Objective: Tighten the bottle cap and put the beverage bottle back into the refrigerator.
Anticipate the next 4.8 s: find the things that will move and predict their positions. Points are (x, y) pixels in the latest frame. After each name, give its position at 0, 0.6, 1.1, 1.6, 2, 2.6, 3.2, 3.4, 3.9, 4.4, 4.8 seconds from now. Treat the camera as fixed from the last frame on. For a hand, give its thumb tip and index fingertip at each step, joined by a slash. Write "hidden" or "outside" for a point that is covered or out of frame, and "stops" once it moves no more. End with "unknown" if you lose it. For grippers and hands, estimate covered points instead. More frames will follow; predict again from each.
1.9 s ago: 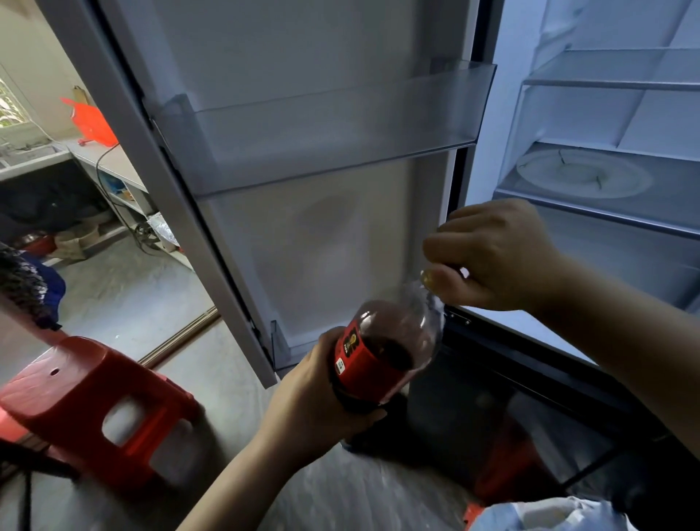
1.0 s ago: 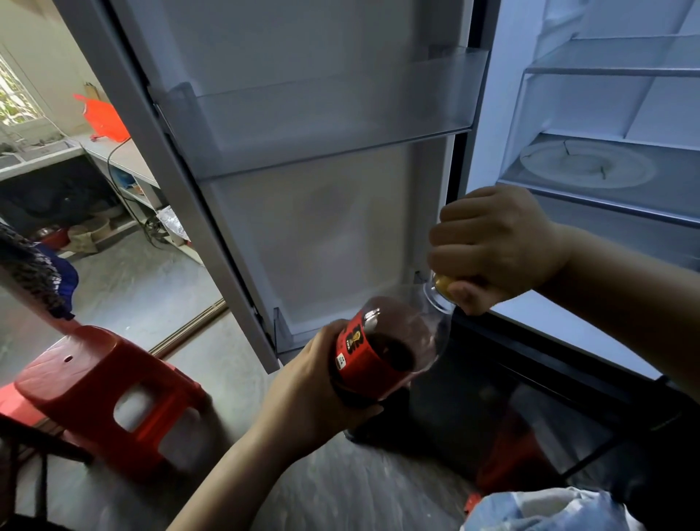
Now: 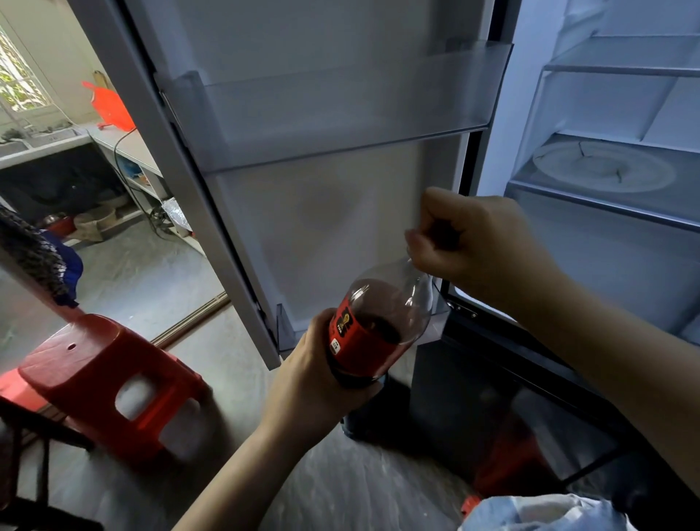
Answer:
cola bottle with red label: (378, 322) (388, 283) (400, 269) (400, 273) (389, 279) (389, 279) (389, 279) (389, 279) hidden hidden hidden
yellow bottle cap: (437, 238) (402, 210) (402, 211) (402, 220) (380, 222) (380, 222) (380, 222) (380, 222) hidden hidden hidden
refrigerator door: (312, 162) (312, 162) (312, 162) (310, 166) (304, 165) (263, 180) (215, 190) (232, 193) (242, 238) (675, 161) outside
left hand: (384, 392)/(355, 317) (376, 350)/(342, 287) (357, 372)/(339, 323) (355, 377)/(338, 339) (355, 372)/(337, 317) (321, 393)/(323, 337) (243, 390)/(248, 333) (240, 375)/(245, 313) (351, 464)/(381, 412) (472, 473)/(545, 430) (609, 414)/outside
right hand: (407, 232)/(428, 237) (378, 219)/(400, 201) (388, 224)/(412, 211) (393, 231)/(410, 218) (396, 259)/(404, 226) (372, 393)/(365, 343) (377, 392)/(366, 343) (390, 402)/(380, 358) (282, 378)/(275, 300) (682, 443)/outside outside

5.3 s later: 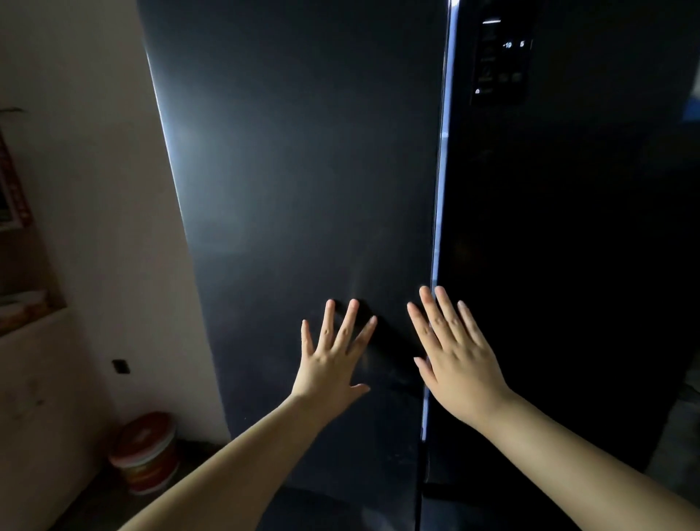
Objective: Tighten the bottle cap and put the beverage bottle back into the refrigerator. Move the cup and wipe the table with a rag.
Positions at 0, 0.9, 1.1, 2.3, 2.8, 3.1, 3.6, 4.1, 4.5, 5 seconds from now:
refrigerator door: (312, 241) (322, 258) (322, 258) hidden hidden hidden hidden hidden hidden hidden
left hand: (370, 384)/(369, 315) (351, 365)/(334, 316) (247, 434)/(239, 405) unknown
right hand: (420, 354)/(419, 300) (382, 366)/(385, 318) (289, 420)/(286, 387) unknown

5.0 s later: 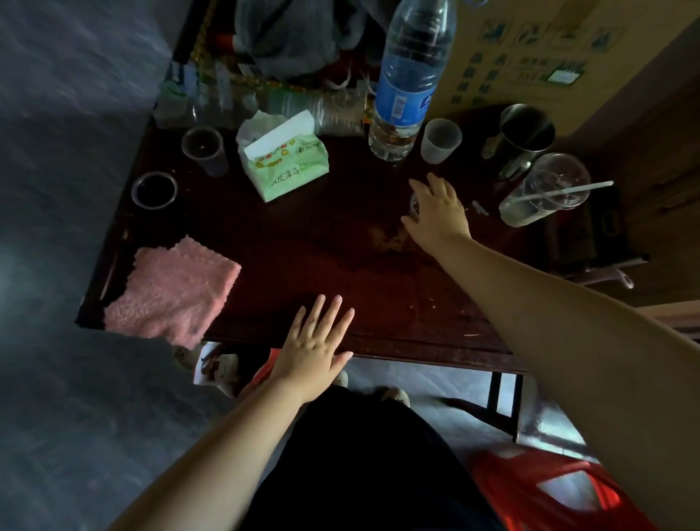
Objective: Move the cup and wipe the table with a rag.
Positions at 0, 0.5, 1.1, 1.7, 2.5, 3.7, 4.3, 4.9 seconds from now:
small clear plastic cup with amber drink: (421, 206) (478, 234) (528, 262) (535, 263) stops
pink rag: (175, 291) (175, 291) (175, 291) (175, 291) (173, 290) (274, 291) (302, 255) (327, 232)
left hand: (348, 350)/(345, 310) (347, 354)/(344, 313) (353, 346)/(343, 316) (347, 353)/(342, 316) (250, 308)/(234, 269) (317, 296)/(301, 255) (343, 250)/(324, 218) (366, 232)/(355, 200)
right hand: (405, 216)/(416, 175) (470, 240)/(481, 206) (517, 267)/(538, 236) (452, 315)/(467, 274) (417, 342)/(449, 311) (440, 331)/(479, 307) (449, 310)/(474, 286) (450, 312)/(476, 287)

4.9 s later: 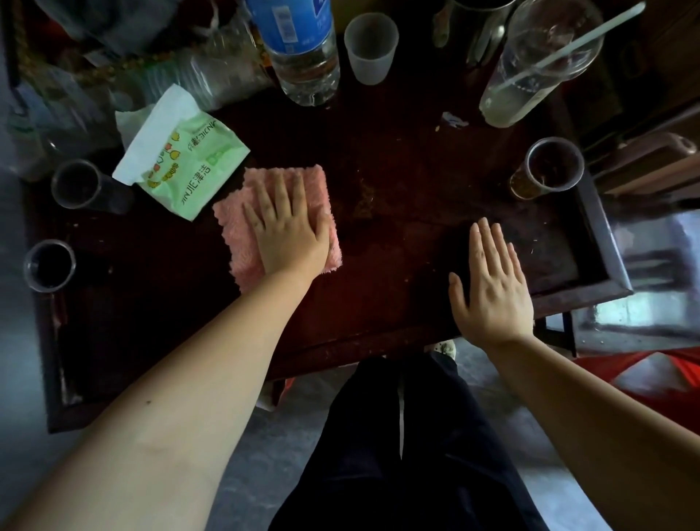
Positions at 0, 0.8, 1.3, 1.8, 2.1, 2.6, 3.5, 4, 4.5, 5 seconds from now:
pink rag: (279, 226) (293, 246) (302, 196) (328, 211) (334, 219) (347, 158) (382, 191) (383, 232) (394, 247) (372, 165)
left hand: (321, 210)/(293, 174) (337, 233)/(311, 197) (344, 187)/(324, 146) (372, 214)/(362, 171) (379, 221)/(364, 177) (380, 160)/(379, 119) (402, 227)/(433, 197) (418, 255)/(433, 213) (442, 250)/(428, 205) (412, 161)/(398, 123)

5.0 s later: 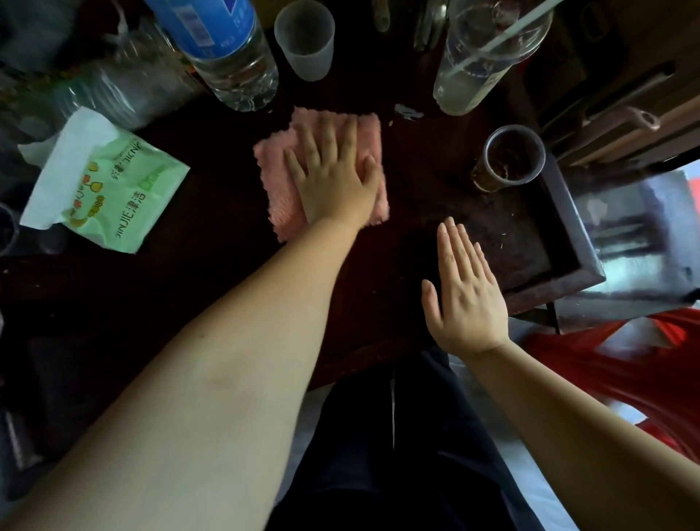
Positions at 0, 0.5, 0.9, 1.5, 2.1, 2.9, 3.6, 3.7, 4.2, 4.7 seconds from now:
pink rag: (323, 172) (315, 235) (273, 262) (322, 167) (356, 266) (276, 189) (255, 315) (242, 323) (116, 374) (101, 385)
left hand: (367, 162)/(348, 121) (367, 232)/(346, 187) (328, 254)/(302, 210) (377, 159)/(356, 116) (408, 291)/(408, 236) (324, 172)/(293, 132) (303, 306)/(271, 258) (288, 314)/(257, 269) (159, 358)/(123, 317) (139, 409)/(125, 352)
right hand: (425, 279)/(443, 228) (424, 280)/(441, 229) (423, 280)/(439, 229) (422, 279)/(438, 228) (423, 280)/(442, 228) (418, 282)/(438, 231) (393, 305)/(422, 252) (353, 337)/(381, 281) (220, 407)/(243, 337) (232, 391)/(230, 332)

